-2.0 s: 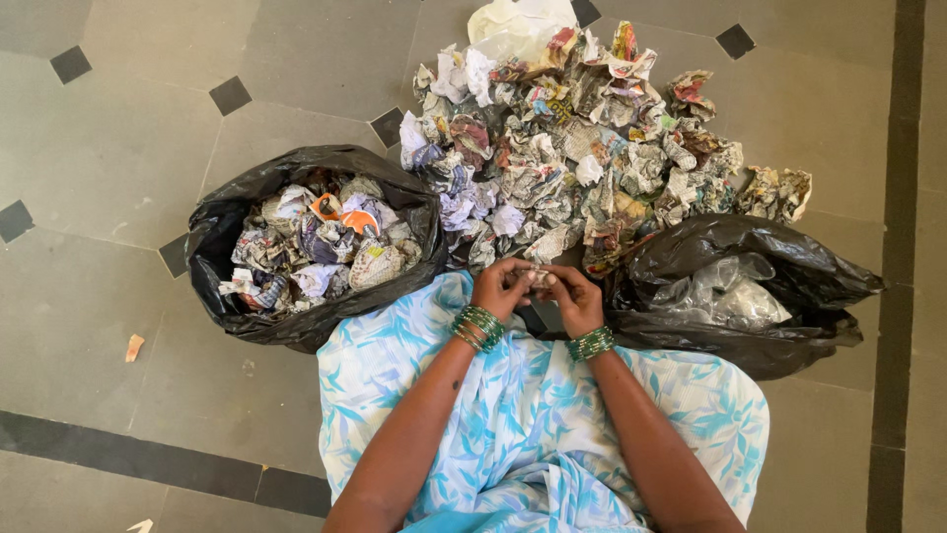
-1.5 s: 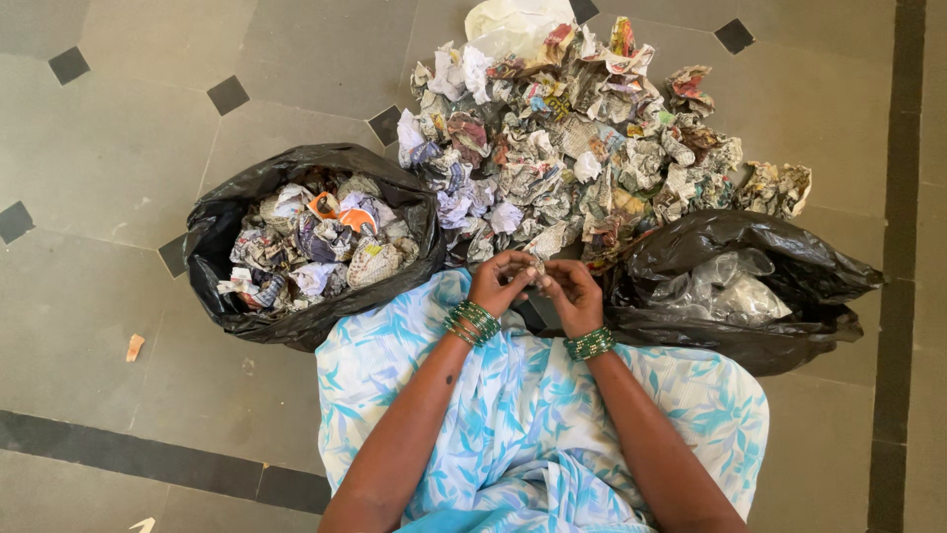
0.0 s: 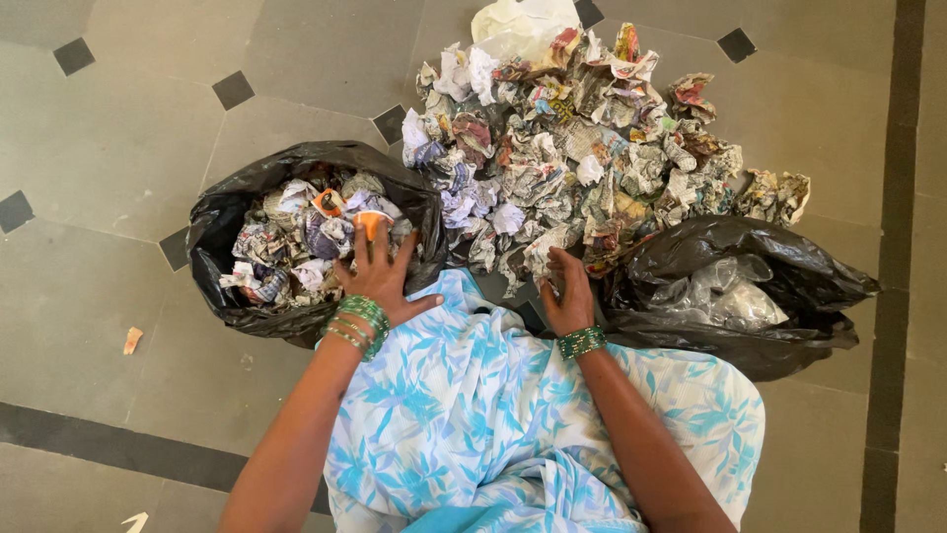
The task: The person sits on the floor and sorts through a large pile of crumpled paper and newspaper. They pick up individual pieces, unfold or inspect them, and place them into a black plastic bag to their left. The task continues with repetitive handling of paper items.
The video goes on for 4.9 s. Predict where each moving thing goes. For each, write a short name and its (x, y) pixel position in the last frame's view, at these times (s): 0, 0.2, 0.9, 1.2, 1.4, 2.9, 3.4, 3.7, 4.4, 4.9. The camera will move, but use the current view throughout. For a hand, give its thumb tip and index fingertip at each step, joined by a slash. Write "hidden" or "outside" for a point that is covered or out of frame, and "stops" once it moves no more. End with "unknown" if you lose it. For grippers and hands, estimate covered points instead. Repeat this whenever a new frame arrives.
black plastic bag of crumpled paper: (314, 241) (313, 238) (278, 232) stops
white newspaper piece with red print: (545, 246) (545, 246) (545, 246) (545, 246) (550, 250) (549, 264) (546, 279) (547, 279) (554, 270) (555, 266)
left hand: (438, 304)/(409, 238) (416, 277)/(398, 231) (396, 241)/(376, 205) (418, 232)/(389, 226) (436, 223)/(406, 188) (515, 242)/(514, 233) (531, 257)/(531, 227) (537, 259)/(536, 232) (542, 265)/(539, 244) (545, 258)/(532, 247)
right hand: (545, 281)/(554, 249) (547, 282)/(554, 249) (549, 278)/(556, 244) (549, 273)/(564, 239) (536, 282)/(561, 234) (572, 274)/(563, 268) (576, 273)/(567, 279) (545, 279)/(548, 268) (563, 265)/(567, 257) (569, 257)/(578, 254)

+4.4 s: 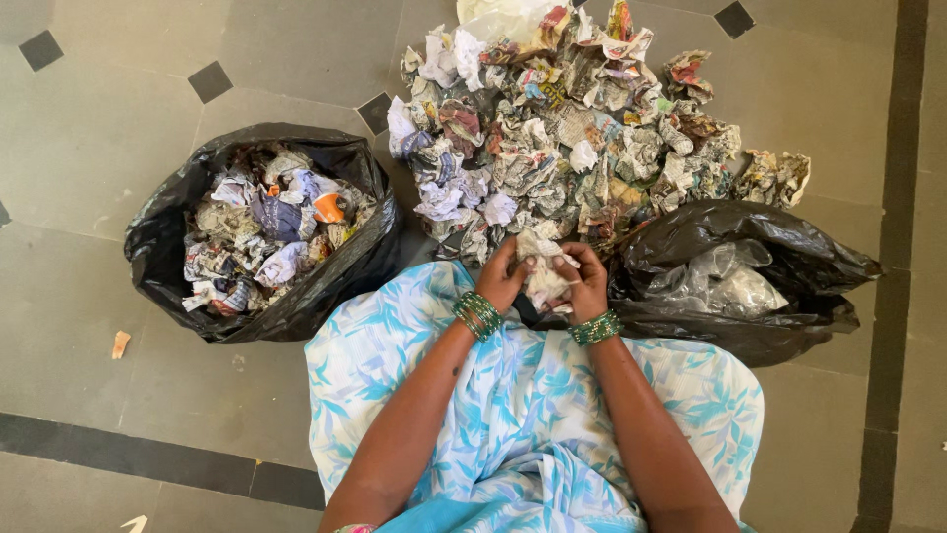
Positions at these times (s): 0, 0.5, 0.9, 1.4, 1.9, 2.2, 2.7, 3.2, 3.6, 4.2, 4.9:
white newspaper piece with red print: (545, 269) (545, 266) (543, 267) (528, 259) (542, 267) (550, 268) (540, 285) (546, 271) (537, 277) (524, 281) (404, 272)
left hand: (534, 263)/(531, 241) (536, 256)/(523, 244) (530, 253)/(520, 244) (522, 246)/(512, 249) (545, 261)/(538, 240) (544, 270)/(536, 266) (535, 269)/(541, 262) (536, 260)/(545, 263) (530, 264)/(541, 249) (528, 257)/(519, 277) (295, 241)/(262, 217)
right hand: (556, 262)/(560, 253) (562, 254)/(571, 250) (571, 255)/(572, 235) (573, 259)/(595, 224) (553, 269)/(552, 243) (554, 270)/(562, 250) (524, 285)/(530, 253) (584, 248)/(574, 263) (539, 274)/(536, 256) (506, 297)/(532, 235) (528, 299)/(538, 259)

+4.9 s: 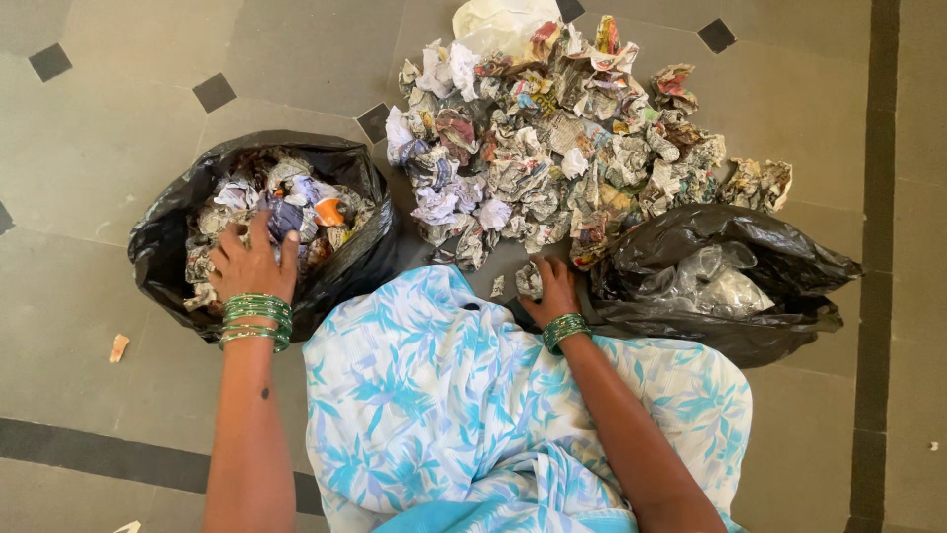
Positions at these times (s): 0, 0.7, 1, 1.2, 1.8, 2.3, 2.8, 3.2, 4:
white newspaper piece with red print: (402, 267) (275, 257) stops
long gray newspaper strip: (530, 278) (543, 253) (536, 247) (528, 247) (529, 250) (540, 247) (544, 247) (532, 254) (548, 250)
left hand: (296, 238)/(264, 215) (332, 241)/(300, 207) (540, 273)/(512, 228) (529, 265)/(511, 244) (497, 241)/(506, 246) (492, 232)/(496, 240) (471, 231)/(469, 220) (469, 227)/(463, 219) (453, 219)/(462, 225)
right hand: (524, 299)/(534, 260) (551, 260)/(560, 241) (541, 266)/(556, 233) (534, 270)/(544, 237) (556, 260)/(562, 239) (574, 254)/(580, 246) (586, 252)/(602, 240) (580, 254)/(587, 236) (646, 235)/(638, 240)

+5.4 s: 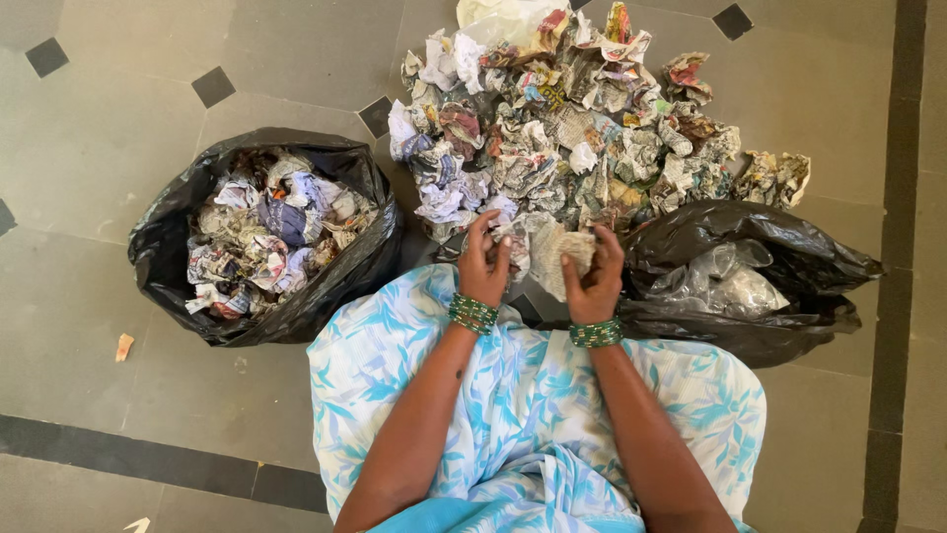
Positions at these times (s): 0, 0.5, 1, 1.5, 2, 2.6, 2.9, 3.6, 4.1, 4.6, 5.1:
long gray newspaper strip: (545, 252) (545, 248) (534, 264) (543, 270) (533, 267) (543, 275) (543, 274) (544, 269) (533, 267) (399, 231) (273, 244)
left hand: (507, 239)/(494, 213) (525, 258)/(517, 241) (531, 258)/(518, 234) (528, 265)/(523, 253) (531, 269)/(534, 266) (539, 277)/(548, 256) (540, 274)/(550, 264) (536, 264)/(552, 275) (528, 256)/(537, 259) (391, 227)/(389, 214) (306, 245)/(291, 224)
right hand: (565, 256)/(601, 226) (540, 275)/(555, 240) (557, 282)/(538, 260) (544, 275)/(548, 246) (547, 274)/(533, 245) (555, 272)/(545, 259) (551, 269)/(538, 249) (554, 261)/(545, 252) (539, 272)/(531, 245) (514, 292)/(507, 280) (501, 287)/(481, 256)

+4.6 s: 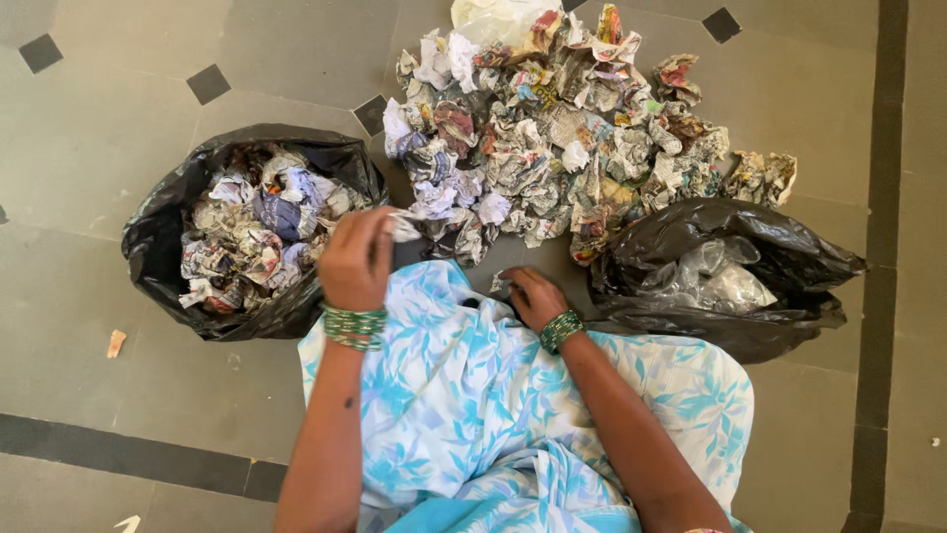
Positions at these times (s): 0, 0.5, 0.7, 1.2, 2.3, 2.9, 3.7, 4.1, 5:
long gray newspaper strip: (397, 227) (270, 239) hidden hidden hidden hidden hidden hidden hidden
newspaper scrap with bold headline: (469, 240) (469, 240) (463, 236) (528, 236) (527, 266) (540, 274) (542, 271) (545, 261) (534, 255)
left hand: (388, 222)/(387, 209) (303, 241)/(288, 220) (321, 245)/(304, 222) (476, 268)/(469, 239) (510, 251)/(528, 252) (541, 274)/(537, 258) (519, 254)/(517, 269) (520, 253)/(505, 243) (481, 234)/(481, 233)
right hand: (511, 288)/(504, 277) (498, 284)/(478, 252) (480, 273)/(463, 247) (551, 260)/(546, 249) (541, 276)/(548, 265) (546, 275)/(550, 269) (568, 258)/(563, 255) (592, 248)/(590, 247) (560, 260)/(567, 247)

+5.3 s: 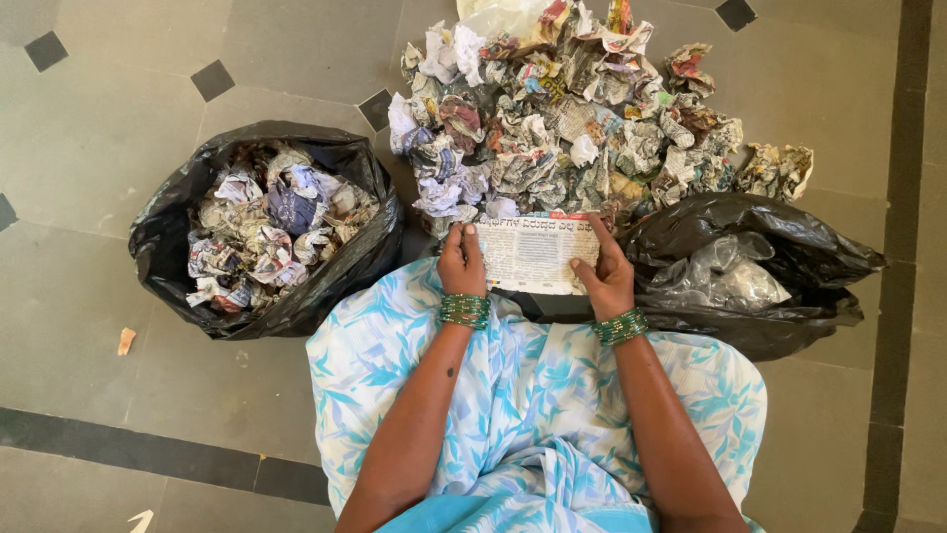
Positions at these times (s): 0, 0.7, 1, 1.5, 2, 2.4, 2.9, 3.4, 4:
newspaper scrap with bold headline: (536, 255) (543, 256) (553, 281) (522, 270) (539, 272) (545, 279) (538, 276) stops
left hand: (470, 228)/(475, 235) (501, 236)/(509, 223) (553, 287)/(553, 248) (502, 254)/(493, 228) (536, 273)/(538, 263) (546, 277)/(555, 272) (537, 270)/(545, 276) (551, 277)/(550, 264) (547, 273)/(549, 268)
right hand: (573, 263)/(594, 215) (566, 268)/(597, 214) (541, 283)/(565, 225) (543, 284)/(564, 230) (550, 281)/(538, 251) (553, 281)/(541, 262) (546, 286)/(534, 253) (530, 293)/(530, 260) (546, 277)/(533, 251)

